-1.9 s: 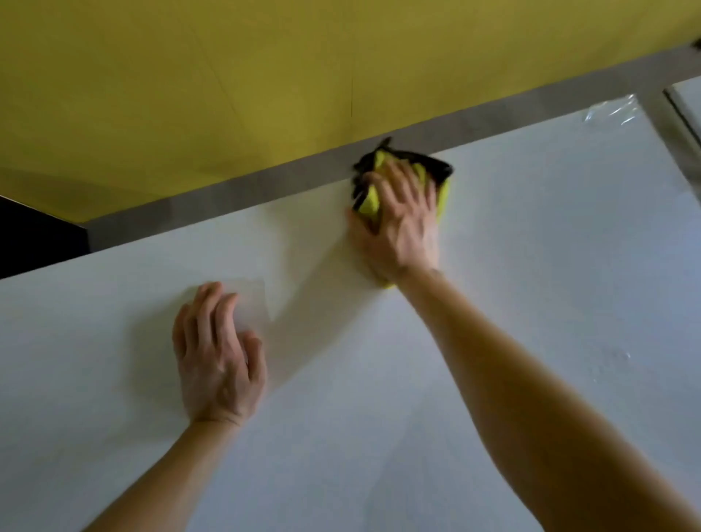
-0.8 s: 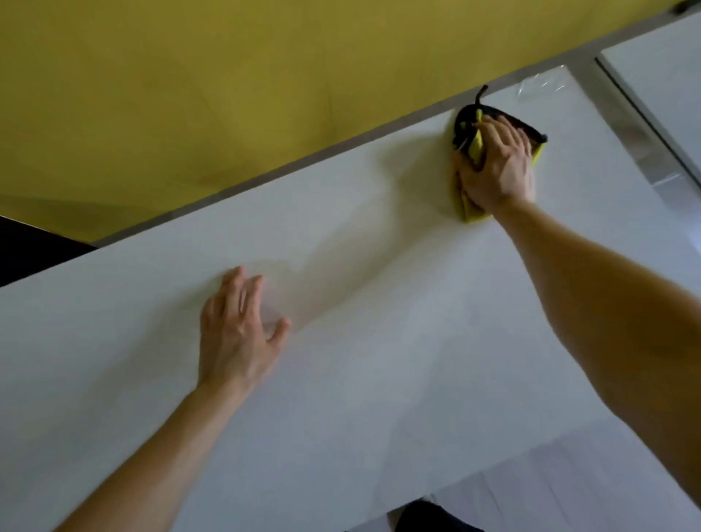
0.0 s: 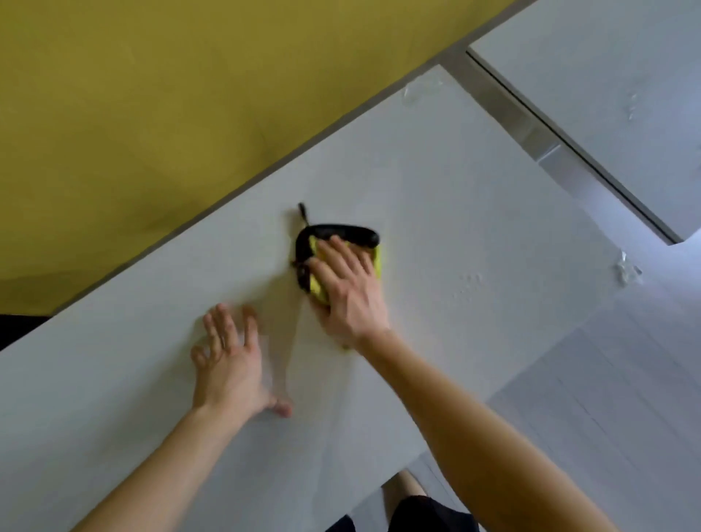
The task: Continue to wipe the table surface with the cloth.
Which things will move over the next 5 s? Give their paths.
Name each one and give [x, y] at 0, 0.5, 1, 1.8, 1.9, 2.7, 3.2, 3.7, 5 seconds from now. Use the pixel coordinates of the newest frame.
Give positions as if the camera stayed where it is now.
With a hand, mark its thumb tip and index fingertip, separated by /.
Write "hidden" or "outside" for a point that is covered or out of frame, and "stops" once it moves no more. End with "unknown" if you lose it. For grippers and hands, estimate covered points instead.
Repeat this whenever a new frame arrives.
yellow and black cloth: [340, 269] [452, 165] [445, 113] [467, 132] [496, 134] [446, 224] [450, 267] [422, 307] [587, 254]
left hand: [302, 409]/[240, 301] [326, 307]/[292, 226] [343, 273]/[318, 168] [341, 274]/[320, 169] [340, 274]/[321, 170] [366, 343]/[357, 226] [361, 348]/[357, 231] [361, 347]/[356, 231] [423, 355]/[450, 241]
right hand: [316, 289]/[313, 254] [412, 167]/[430, 143] [412, 117]/[425, 94] [442, 134]/[450, 113] [468, 125]/[484, 115] [432, 249]/[425, 221] [443, 295]/[433, 263] [417, 340]/[402, 302] [546, 247]/[576, 221]

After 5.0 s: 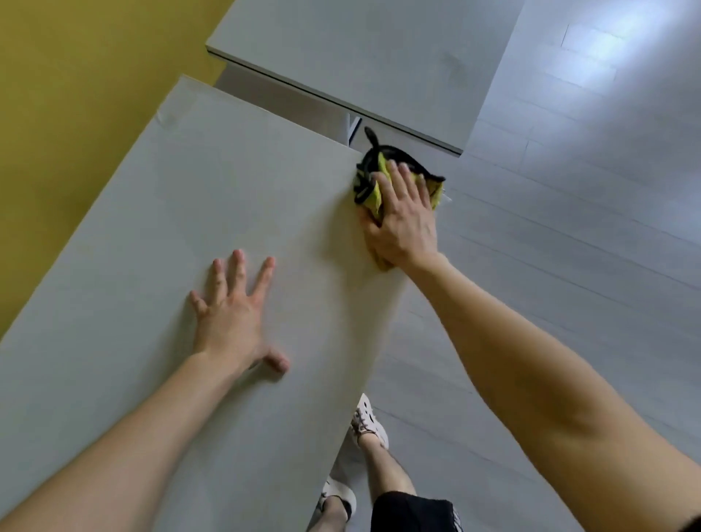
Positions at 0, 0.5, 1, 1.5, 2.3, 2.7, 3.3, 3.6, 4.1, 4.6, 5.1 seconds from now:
yellow and black cloth: [396, 197] [363, 284] [345, 364] [342, 378] [347, 241] [294, 216] [297, 236] [321, 151] [264, 125] [260, 125] [251, 123]
left hand: [297, 368]/[267, 248] [296, 367]/[269, 250] [294, 360]/[272, 262] [275, 443]/[278, 396] [276, 247]/[266, 236] [260, 259]/[263, 243] [220, 219]/[211, 208] [234, 188]/[218, 168] [249, 177]/[213, 150] stops
right hand: [360, 208]/[376, 171] [342, 319]/[341, 268] [302, 412]/[318, 353] [367, 375]/[387, 373] [367, 197]/[358, 187] [332, 225]/[336, 216] [307, 273]/[263, 250] [301, 161]/[303, 124] [252, 121]/[257, 109] [244, 113]/[244, 99] [245, 122]/[231, 93]

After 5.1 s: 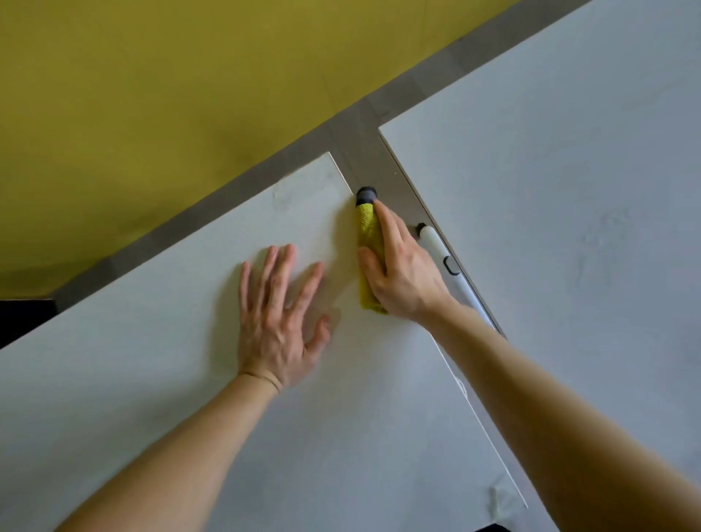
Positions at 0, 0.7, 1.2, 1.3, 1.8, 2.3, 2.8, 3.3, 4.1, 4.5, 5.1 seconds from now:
yellow and black cloth: [371, 248] [349, 211] [387, 285] [365, 242] [415, 334] [490, 460] [491, 459] outside [498, 513] outside outside
left hand: [326, 308]/[314, 260] [324, 304]/[313, 259] [336, 317]/[315, 271] [372, 355]/[323, 292] [393, 461]/[353, 322] [394, 465]/[356, 322] [391, 457]/[367, 346] [341, 503]/[378, 472] stops
right hand: [364, 248]/[373, 199] [343, 208]/[354, 160] [384, 282]/[394, 228] [359, 237]/[371, 191] [413, 331]/[423, 283] [489, 453]/[489, 400] [497, 453]/[501, 410] outside [494, 523]/[562, 518] outside outside

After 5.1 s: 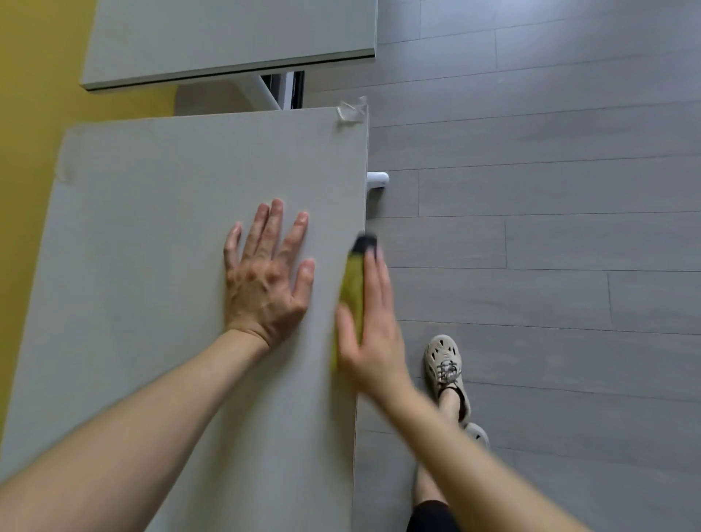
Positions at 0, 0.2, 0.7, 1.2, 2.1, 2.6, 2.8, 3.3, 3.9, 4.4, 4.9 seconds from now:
yellow and black cloth: [353, 296] [359, 156] [349, 363] outside [353, 384] [349, 397] outside [345, 515] outside outside outside
left hand: [305, 259]/[298, 211] [305, 257]/[298, 209] [297, 259]/[291, 247] [280, 494]/[270, 444] [281, 495]/[270, 445] [280, 496]/[269, 445] [280, 497]/[270, 445] outside outside stops
right hand: [339, 305]/[365, 244] [352, 166]/[374, 112] [330, 373]/[363, 310] outside/[357, 520] [340, 400]/[369, 345] [338, 407]/[367, 352] outside outside/[362, 472] outside outside outside

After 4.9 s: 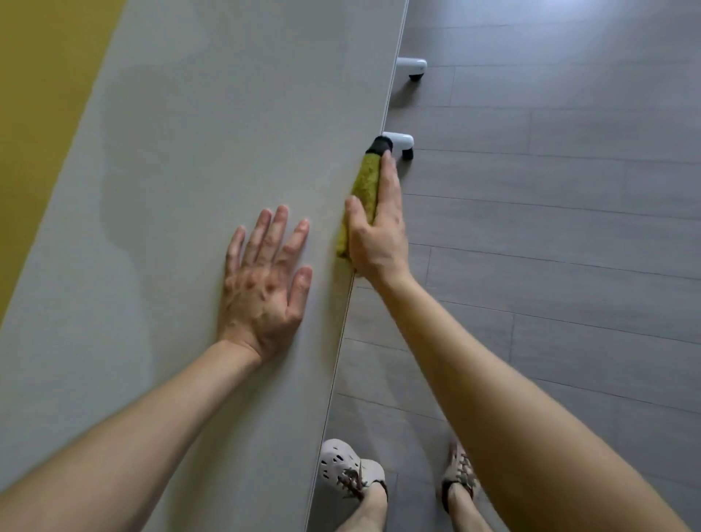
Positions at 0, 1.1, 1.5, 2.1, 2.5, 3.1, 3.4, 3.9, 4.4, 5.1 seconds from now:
yellow and black cloth: [365, 194] [309, 467] [329, 372] [325, 377] [309, 438] outside outside outside outside outside
left hand: [304, 265]/[299, 218] [289, 274]/[292, 249] [237, 514]/[238, 461] [229, 518]/[231, 466] [229, 518]/[229, 465] [232, 522]/[233, 468] [229, 531]/[229, 474] outside/[230, 490] outside outside
right hand: [351, 193]/[389, 143] [289, 473]/[331, 409] [309, 382]/[350, 326] [309, 388]/[349, 334] [288, 452]/[323, 390] outside/[297, 522] outside outside/[302, 525] outside outside/[306, 500]

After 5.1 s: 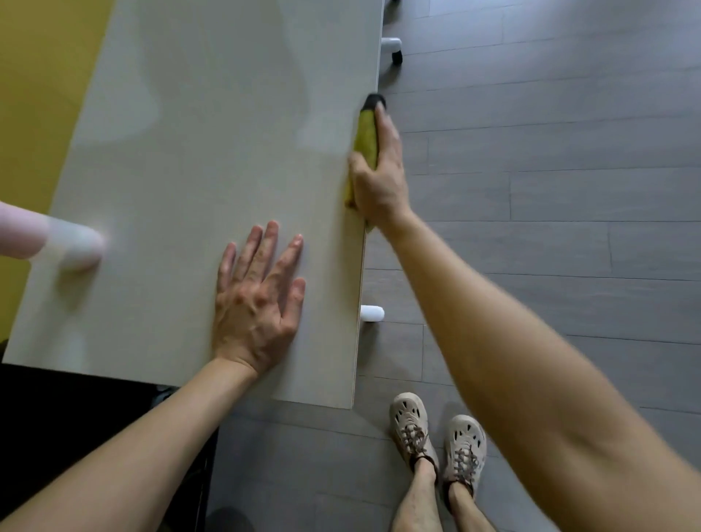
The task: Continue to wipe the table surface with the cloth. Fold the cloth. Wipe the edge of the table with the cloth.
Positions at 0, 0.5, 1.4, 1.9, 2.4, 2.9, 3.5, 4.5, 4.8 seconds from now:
yellow and black cloth: [367, 148] [346, 382] [427, 348] [327, 151] [197, 231] [210, 317] [165, 382] [136, 383] [146, 375]
left hand: [298, 275]/[293, 230] [297, 273]/[293, 229] [299, 275]/[294, 231] [261, 193]/[304, 211] [194, 218]/[179, 243] [260, 303]/[198, 322] [146, 400]/[151, 388] [111, 370]/[146, 367] [140, 354]/[120, 390]
right hand: [353, 157]/[378, 104] [327, 394]/[357, 333] [409, 353]/[420, 299] [309, 94]/[324, 136] [241, 169]/[241, 177] [208, 240]/[196, 248] [133, 317]/[105, 317] [142, 311]/[111, 315] [123, 319]/[110, 316]

